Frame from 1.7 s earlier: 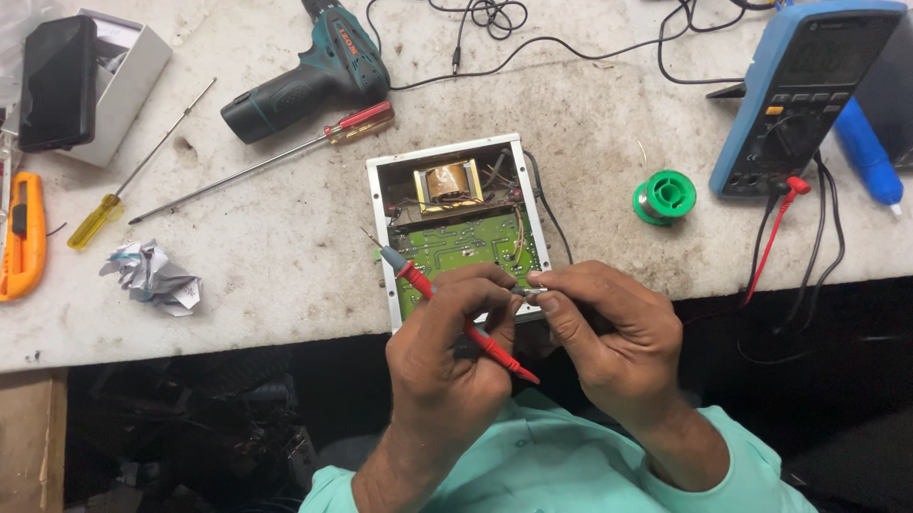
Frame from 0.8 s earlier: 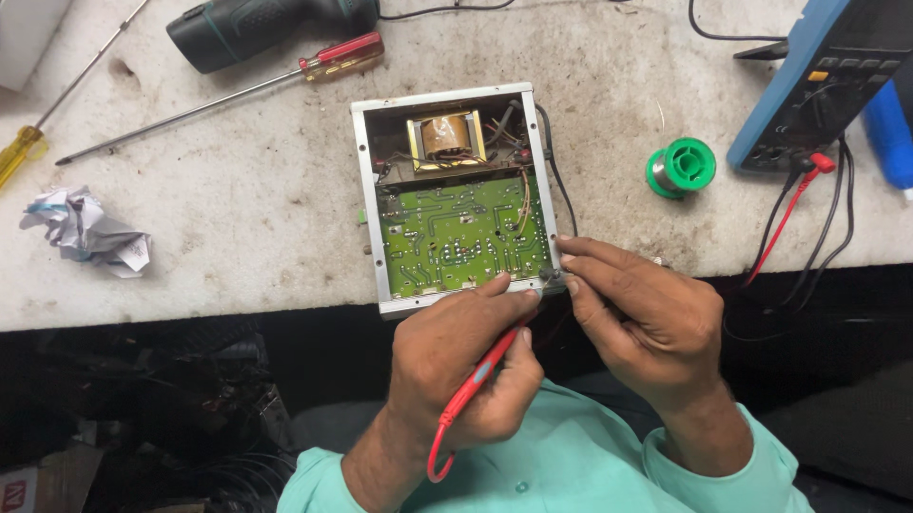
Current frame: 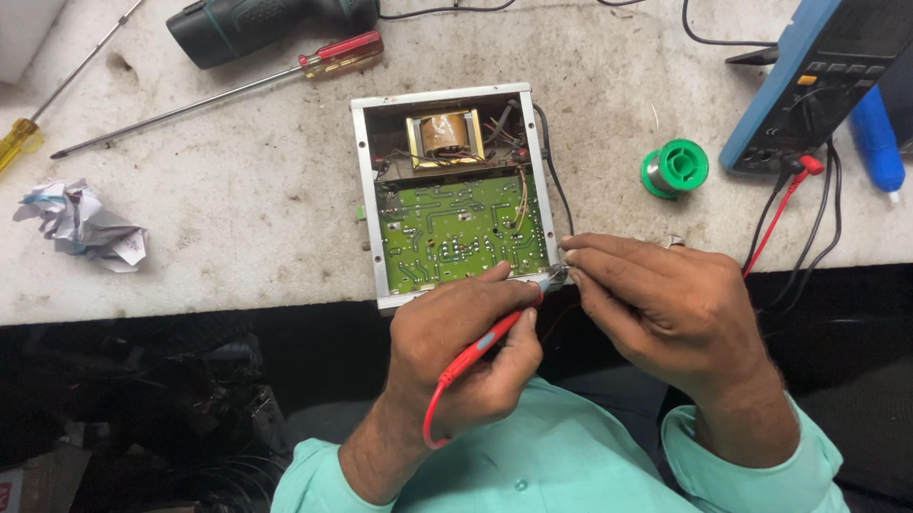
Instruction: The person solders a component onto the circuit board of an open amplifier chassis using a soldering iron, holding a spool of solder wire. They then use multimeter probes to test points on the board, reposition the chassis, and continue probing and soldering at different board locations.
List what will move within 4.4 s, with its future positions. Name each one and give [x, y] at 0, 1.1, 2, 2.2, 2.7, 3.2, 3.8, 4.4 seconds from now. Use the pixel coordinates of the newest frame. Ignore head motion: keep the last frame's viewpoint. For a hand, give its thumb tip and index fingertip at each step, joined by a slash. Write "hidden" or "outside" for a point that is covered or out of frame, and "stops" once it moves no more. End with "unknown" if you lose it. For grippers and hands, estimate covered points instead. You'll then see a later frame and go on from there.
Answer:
red multimeter probe: [492, 336] [519, 299] [533, 310] [536, 311] [540, 311] [534, 319] [547, 341] [278, 245]
small glass fuse: [559, 271] [581, 275] [589, 282] [589, 285] [591, 287] [595, 281] [637, 284] [620, 286]
left hand: [528, 318]/[531, 295] [558, 303]/[559, 284] [580, 307]/[578, 290] [584, 309]/[580, 291] [585, 310]/[579, 294] [579, 305]/[585, 276] [573, 310]/[563, 291] [335, 204]/[330, 188]
right hand: [580, 278]/[575, 254] [603, 291]/[601, 263] [609, 301]/[607, 273] [607, 301]/[606, 276] [612, 296]/[606, 271] [621, 289]/[615, 268] [656, 286]/[645, 268] [633, 293]/[619, 279]

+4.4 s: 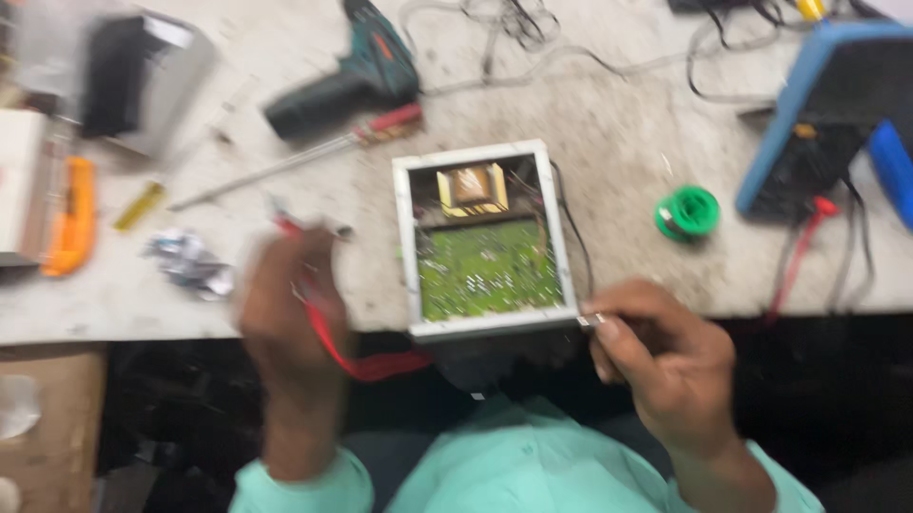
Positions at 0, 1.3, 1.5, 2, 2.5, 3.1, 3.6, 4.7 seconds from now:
red multimeter probe: [302, 278] [539, 359] [543, 358] [534, 407] [508, 399] [503, 401] [500, 401] [500, 408]
black multimeter probe: hidden hidden hidden [628, 366] [599, 372] [608, 371] [609, 372] [610, 384]
small glass fuse: [589, 319] [602, 340] [604, 337] [627, 323] [603, 324] [603, 327] [603, 331] [600, 340]
left hand: [348, 248]/[342, 236] [573, 362]/[592, 341] [577, 363]/[593, 333] [573, 381]/[590, 330] [551, 376]/[571, 339] [549, 376]/[568, 343] [548, 376]/[569, 346] [547, 378]/[568, 355]
right hand: [601, 325]/[588, 313] [608, 353]/[601, 333] [616, 344]/[610, 327] [653, 324]/[632, 309] [626, 326]/[606, 314] [626, 330]/[606, 313] [624, 335]/[607, 317] [624, 344]/[606, 327]

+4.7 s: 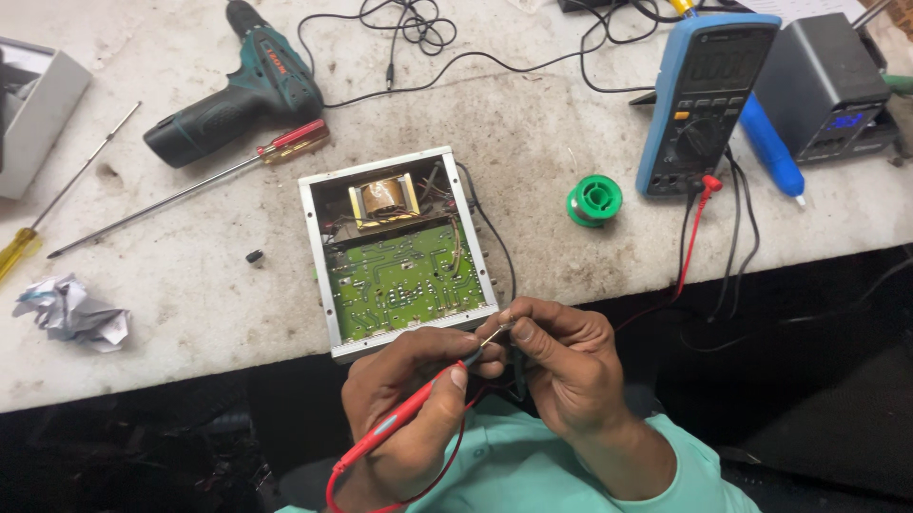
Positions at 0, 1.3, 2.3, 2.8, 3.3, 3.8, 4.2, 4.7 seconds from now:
red multimeter probe: [408, 409] [361, 381] [357, 363] [221, 246] [208, 230] [186, 218] [210, 214] [220, 206]
black multimeter probe: [518, 368] hidden hidden [521, 279] [504, 262] [489, 257] [488, 254] [489, 249]
open amplifier chassis: [397, 251] [397, 251] [397, 251] [368, 237] [328, 222] [296, 218] [303, 211] [308, 204]
small black fuse cap: [254, 256] [429, 343] [427, 327] [249, 225] [231, 208] hidden hidden hidden
small glass fuse: [505, 326] [476, 339] [445, 322] [262, 225] [245, 207] hidden hidden hidden
left hand: [453, 371]/[470, 346] [410, 360]/[405, 338] [399, 335]/[397, 307] [254, 224]/[248, 213] [226, 206]/[225, 204] [214, 208]/[207, 197] [228, 197]/[216, 194] [236, 195]/[228, 197]
right hand: [527, 327]/[508, 313] [496, 343]/[489, 327] [502, 342]/[497, 319] [477, 282]/[480, 240] [461, 267]/[464, 222] [446, 259]/[452, 217] stops

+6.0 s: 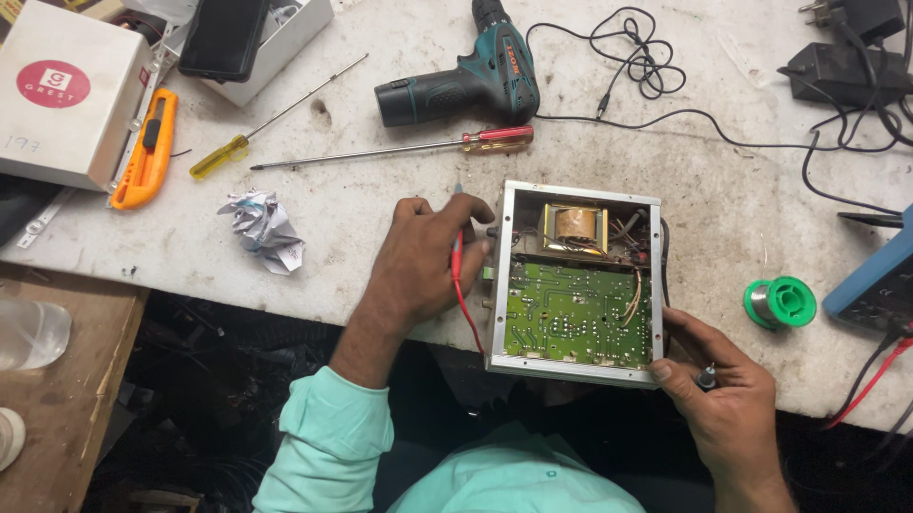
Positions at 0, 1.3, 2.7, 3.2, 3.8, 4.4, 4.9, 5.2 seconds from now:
red multimeter probe: [458, 242] [464, 253] [598, 384] [698, 496] [614, 416] [618, 325] [603, 322] [609, 298]
black multimeter probe: [706, 379] [709, 384] [878, 448] [783, 441] [765, 283] [687, 224] [674, 230] [670, 251]
open amplifier chassis: [578, 282] [579, 288] [599, 282] stops
left hand: [490, 239]/[485, 226] [490, 239]/[484, 245] [644, 347]/[653, 334] outside/[755, 477] [627, 407]/[584, 336] [619, 303]/[630, 261] [621, 291]/[610, 273] [619, 289]/[620, 264]
right hand: [655, 365]/[668, 316] [658, 369]/[666, 321] [904, 424]/[862, 365] [807, 418]/[821, 359] [740, 297]/[756, 263] [667, 224]/[670, 194] [658, 237]/[661, 207] [659, 257]/[659, 228]

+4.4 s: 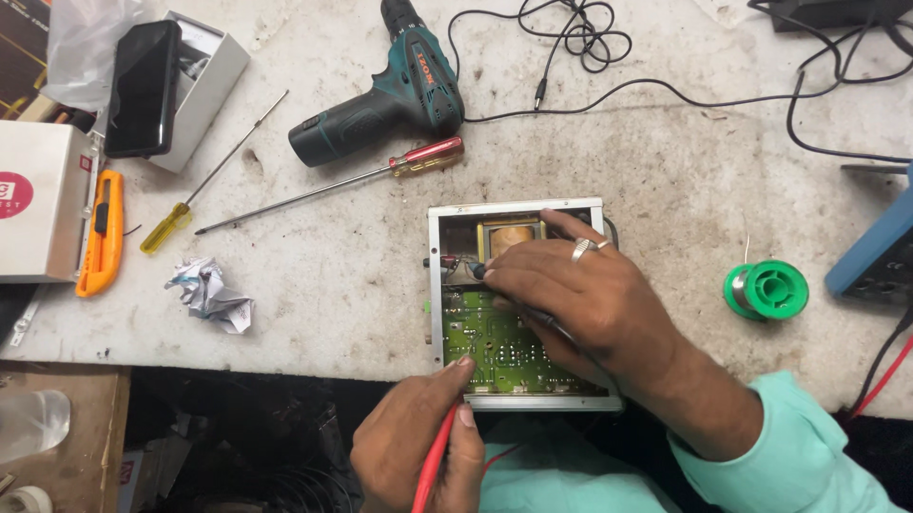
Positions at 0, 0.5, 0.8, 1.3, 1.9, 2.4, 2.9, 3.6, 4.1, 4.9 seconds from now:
red multimeter probe: [441, 442] [417, 446] [418, 419] [441, 404] [453, 405] [454, 403] [456, 409] [454, 406] [456, 404] [450, 419]
black multimeter probe: [525, 302] [508, 313] [502, 341] [515, 363] [518, 372] [524, 376] [525, 381] [527, 391] [528, 389] [771, 350]
left hand: [454, 406]/[457, 360] [443, 400]/[426, 383] [437, 402]/[423, 381] [455, 389]/[442, 368] [464, 391]/[448, 368] [465, 392]/[450, 367] [468, 396]/[457, 369] [468, 395]/[455, 368] [472, 396]/[457, 365] [468, 403]/[458, 379]
right hand: [509, 301]/[493, 274] [498, 319]/[481, 293] [500, 344]/[477, 322] [510, 368]/[485, 340] [515, 382]/[489, 350] [520, 381]/[494, 354] [522, 376]/[496, 353] [522, 381]/[502, 360] [525, 380]/[505, 360] [741, 344]/[752, 316]

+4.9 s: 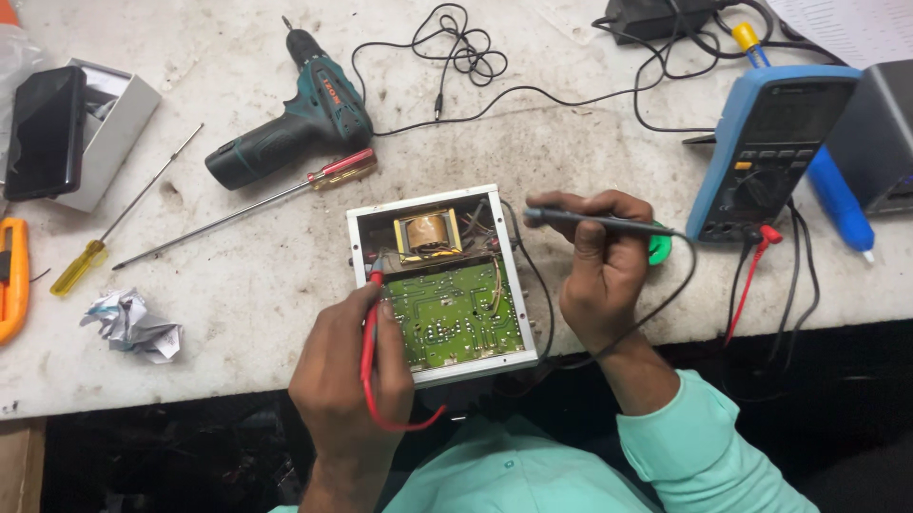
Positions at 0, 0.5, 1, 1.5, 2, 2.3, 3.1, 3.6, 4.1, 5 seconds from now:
red multimeter probe: [371, 322] [392, 267] [392, 231] [393, 239] [379, 244] [373, 255] [376, 268] [398, 266] [413, 268] [347, 275]
black multimeter probe: [596, 221] [527, 241] [508, 210] [494, 226] [469, 245] [458, 204] [466, 218] [487, 215] [486, 220] [371, 265]
left hand: [386, 309]/[374, 286] [417, 265]/[410, 239] [411, 230]/[408, 212] [412, 240]/[408, 219] [398, 248]/[394, 226] [390, 258]/[386, 238] [396, 274]/[391, 255] [419, 263]/[418, 251] [433, 266]/[434, 253] [381, 275]/[388, 249]
right hand: [577, 220]/[581, 200] [504, 235]/[511, 220] [479, 214]/[491, 197] [466, 229]/[481, 202] [448, 234]/[450, 205] [447, 209]/[438, 191] [452, 224]/[441, 215] [473, 224]/[467, 219] [479, 228]/[479, 214] [532, 220]/[531, 244]

